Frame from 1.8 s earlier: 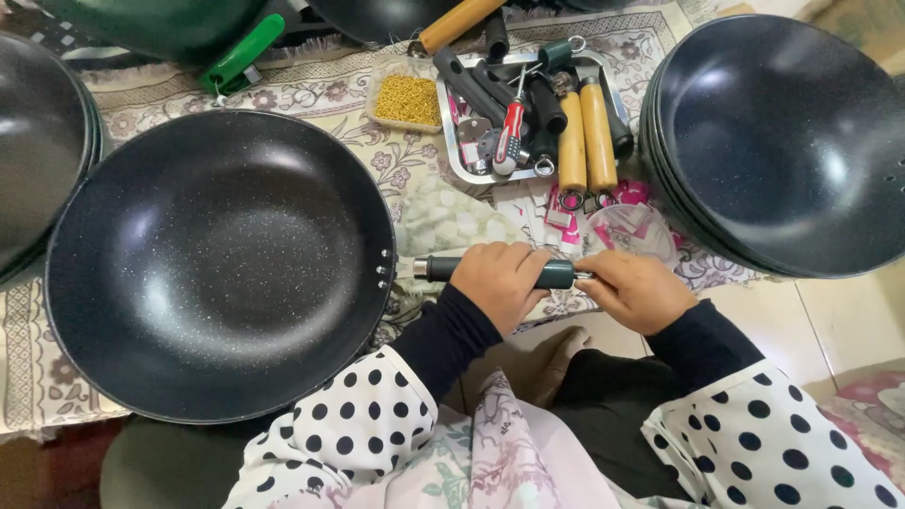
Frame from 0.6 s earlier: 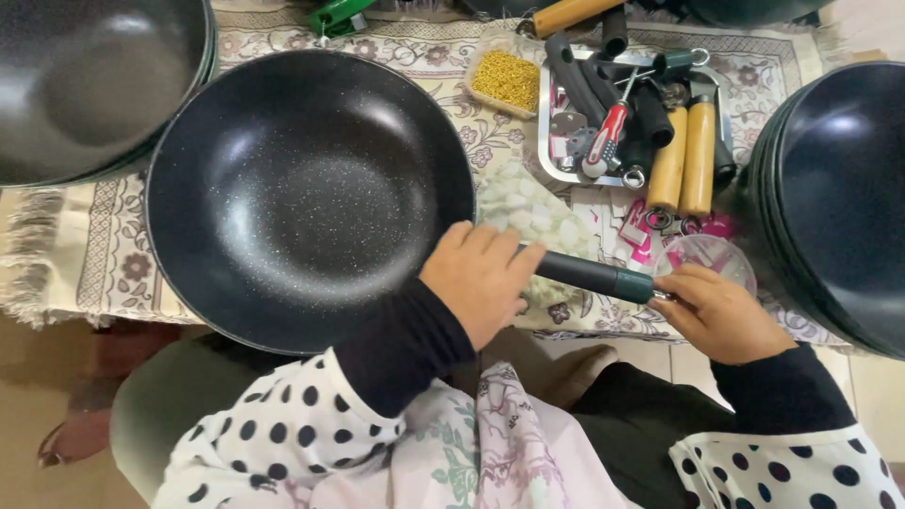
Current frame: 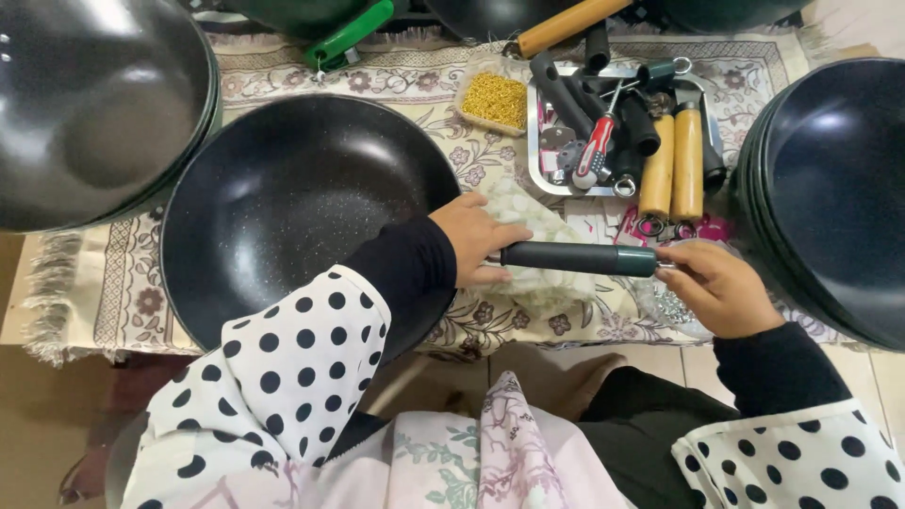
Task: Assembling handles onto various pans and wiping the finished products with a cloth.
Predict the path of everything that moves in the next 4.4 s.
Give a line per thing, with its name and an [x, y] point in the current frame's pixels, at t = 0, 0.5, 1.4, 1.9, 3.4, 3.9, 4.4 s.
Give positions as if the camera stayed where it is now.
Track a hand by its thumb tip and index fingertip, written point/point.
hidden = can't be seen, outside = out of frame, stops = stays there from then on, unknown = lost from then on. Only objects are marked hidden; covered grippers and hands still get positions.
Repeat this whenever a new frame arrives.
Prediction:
black speckled wok with dark green-tipped handle: [311, 235] [306, 241] [306, 246] [306, 245] [293, 260] [288, 251] [288, 251]
left hand: [509, 277]/[526, 236] [516, 255]/[514, 222] [514, 258]/[511, 226] [513, 259]/[510, 226] [496, 249]/[492, 222] [497, 166]/[497, 149] [494, 160]/[504, 148]
right hand: [665, 275]/[658, 252] [663, 232]/[649, 220] [663, 233]/[651, 221] [667, 233]/[651, 230] [628, 197]/[626, 187] [608, 163]/[602, 153] [601, 163]/[597, 154]

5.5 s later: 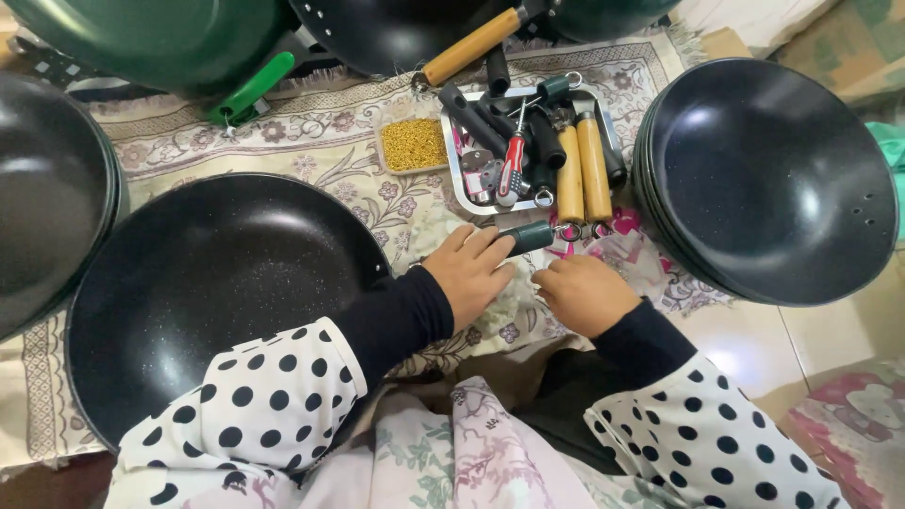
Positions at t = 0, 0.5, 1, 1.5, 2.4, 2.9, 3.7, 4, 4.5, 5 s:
pink and white paper tag: hidden hidden hidden hidden hidden [445, 290] [368, 292] [370, 286] [379, 287] [390, 294]
short gold ball chain: hidden hidden hidden hidden hidden hidden hidden hidden [430, 116] [457, 204]
left hand: [503, 281]/[508, 266] [515, 317]/[509, 316] [483, 332]/[476, 324] [481, 318]/[487, 304] [470, 315]/[472, 304] [430, 293]/[430, 275] [355, 289]/[355, 285] [357, 286]/[356, 287] [369, 281]/[366, 277] [370, 269]/[379, 249]
right hand: [543, 289]/[543, 281] [546, 263]/[549, 261] [541, 256]/[545, 268] [540, 261]/[539, 274] [537, 285]/[527, 289] [477, 281]/[466, 271] [427, 138]/[429, 134] [418, 132]/[427, 136] [434, 124]/[434, 119] [467, 205]/[463, 206]

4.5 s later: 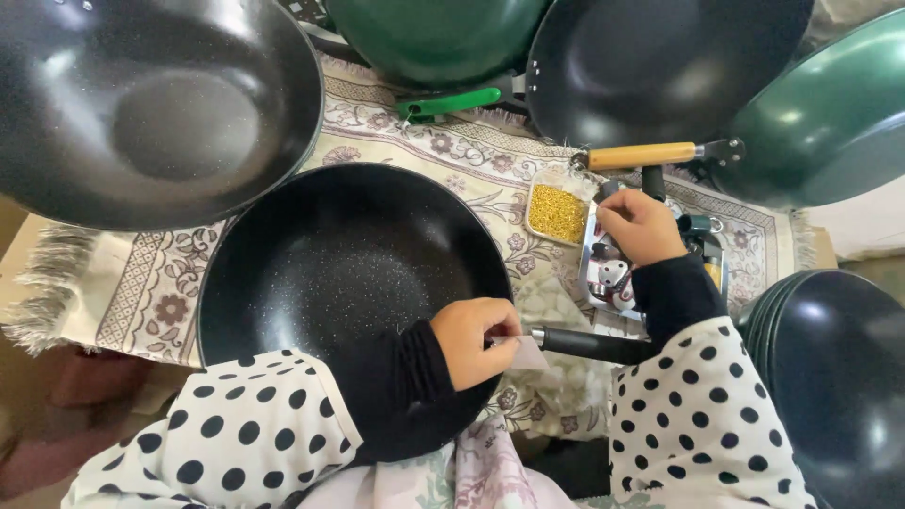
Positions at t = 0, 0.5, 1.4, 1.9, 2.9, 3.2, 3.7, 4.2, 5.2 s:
pink and white paper tag: [526, 353] [559, 376] [553, 421] [550, 400] [544, 362] [539, 353] [538, 351] [540, 357] [541, 360]
short gold ball chain: [598, 206] [646, 321] [585, 362] hidden hidden hidden [565, 341] [569, 337] [560, 338]
left hand: [517, 342]/[517, 338] [548, 344]/[572, 333] [551, 392]/[563, 387] [535, 332]/[532, 339] [538, 342]/[549, 326] [542, 336]/[554, 332] [537, 343]/[548, 329] [534, 349]/[546, 316] [538, 352]/[549, 317]
right hand: [599, 215]/[598, 209] [655, 326]/[651, 325] [600, 364]/[596, 361] [555, 339]/[560, 315] [556, 347]/[551, 342] [556, 347]/[557, 338] [574, 340]/[569, 334] [584, 337]/[577, 330] [573, 340]/[569, 334]

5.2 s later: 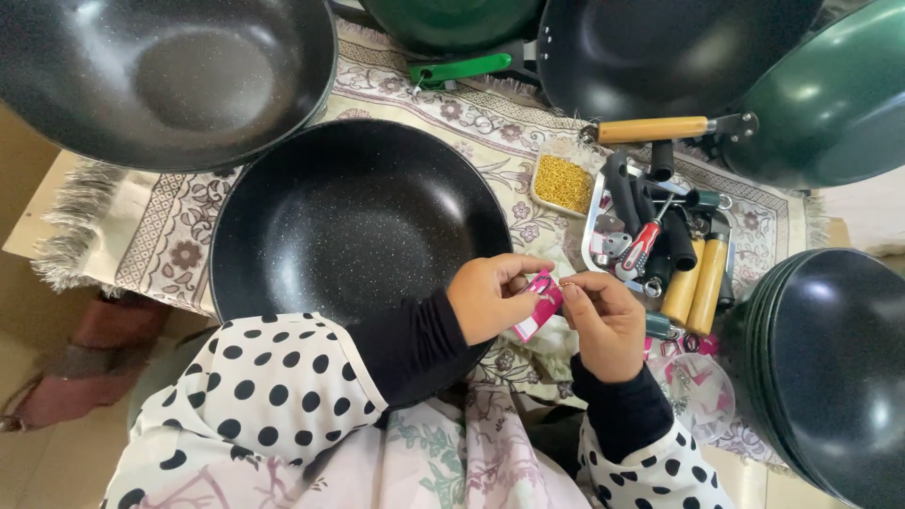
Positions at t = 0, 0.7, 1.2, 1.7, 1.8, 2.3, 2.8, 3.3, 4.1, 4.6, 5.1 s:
pink and white paper tag: [537, 305] [532, 305] [535, 315] [528, 324] [527, 325] [538, 293] [562, 290] [604, 323] [662, 368] [658, 360] [643, 348]
short gold ball chain: [557, 284] [546, 283] [551, 284] [543, 292] [542, 294] [543, 288] [572, 295] [612, 326] [665, 367] [659, 365] [646, 358]
left hand: [534, 298]/[547, 265] [531, 296]/[542, 243] [530, 280]/[547, 253] [535, 305]/[546, 296] [533, 309]/[543, 301] [533, 287]/[539, 275] [552, 286]/[561, 274] [665, 334]/[677, 333] [663, 358]/[672, 352] [643, 356]/[655, 353] [634, 352]/[650, 336]
right hand: [570, 286]/[566, 281] [552, 287]/[554, 273] [560, 290]/[553, 295] [549, 296]/[542, 298] [546, 297]/[540, 297] [566, 303]/[555, 289] [590, 308]/[588, 296] [686, 337]/[682, 328] [668, 379]/[664, 355] [667, 380]/[670, 364] [648, 365]/[653, 358]

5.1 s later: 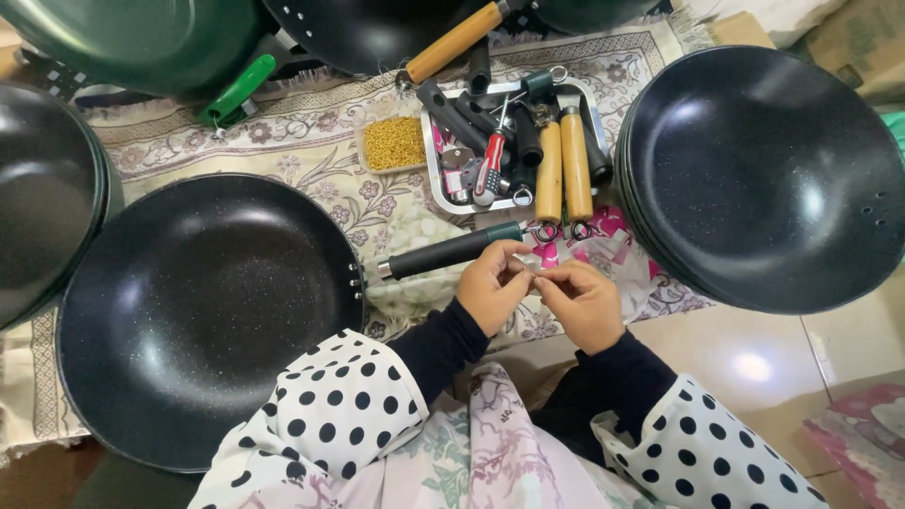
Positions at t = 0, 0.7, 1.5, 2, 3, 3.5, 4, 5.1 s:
pink and white paper tag: [526, 266] [555, 256] [546, 273] [547, 275] [533, 277] [535, 271] hidden hidden
short gold ball chain: [533, 274] [558, 237] [548, 261] [554, 267] [536, 262] [536, 258] stops
left hand: [521, 274]/[528, 251] [531, 258]/[532, 230] [536, 281]/[544, 253] [537, 282]/[540, 250] [513, 292]/[525, 280] [524, 243]/[538, 237] [534, 248]/[544, 249] [548, 240]/[549, 243]
right hand: [539, 279]/[539, 271] [564, 236]/[566, 230] [555, 261]/[550, 253] [560, 270]/[557, 264] [545, 265]/[544, 258] [543, 255]/[542, 252] stops

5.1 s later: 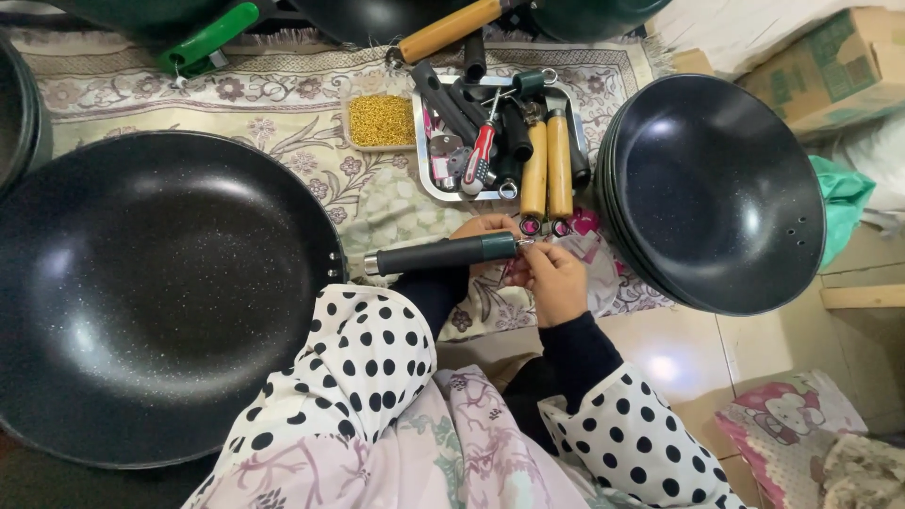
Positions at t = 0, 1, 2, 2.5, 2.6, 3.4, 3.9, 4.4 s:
pink and white paper tag: hidden [511, 265] [519, 247] [519, 246] [520, 244] [522, 242] [528, 238] [527, 235]
short gold ball chain: [519, 247] [514, 260] [510, 266] [505, 266] [503, 266] [516, 266] [528, 252] [528, 251]
left hand: [524, 234]/[525, 238] [510, 261]/[505, 262] [510, 269]/[508, 268] [502, 272]/[504, 267] [499, 273]/[501, 268] [514, 282]/[518, 285] [531, 241]/[515, 253] [529, 239]/[519, 248]
right hand: [522, 243]/[518, 247] [525, 270]/[519, 258] [516, 266]/[515, 262] [518, 267]/[507, 266] [517, 267]/[509, 266] [509, 267]/[512, 263] [529, 255]/[529, 248] [524, 253]/[524, 246]

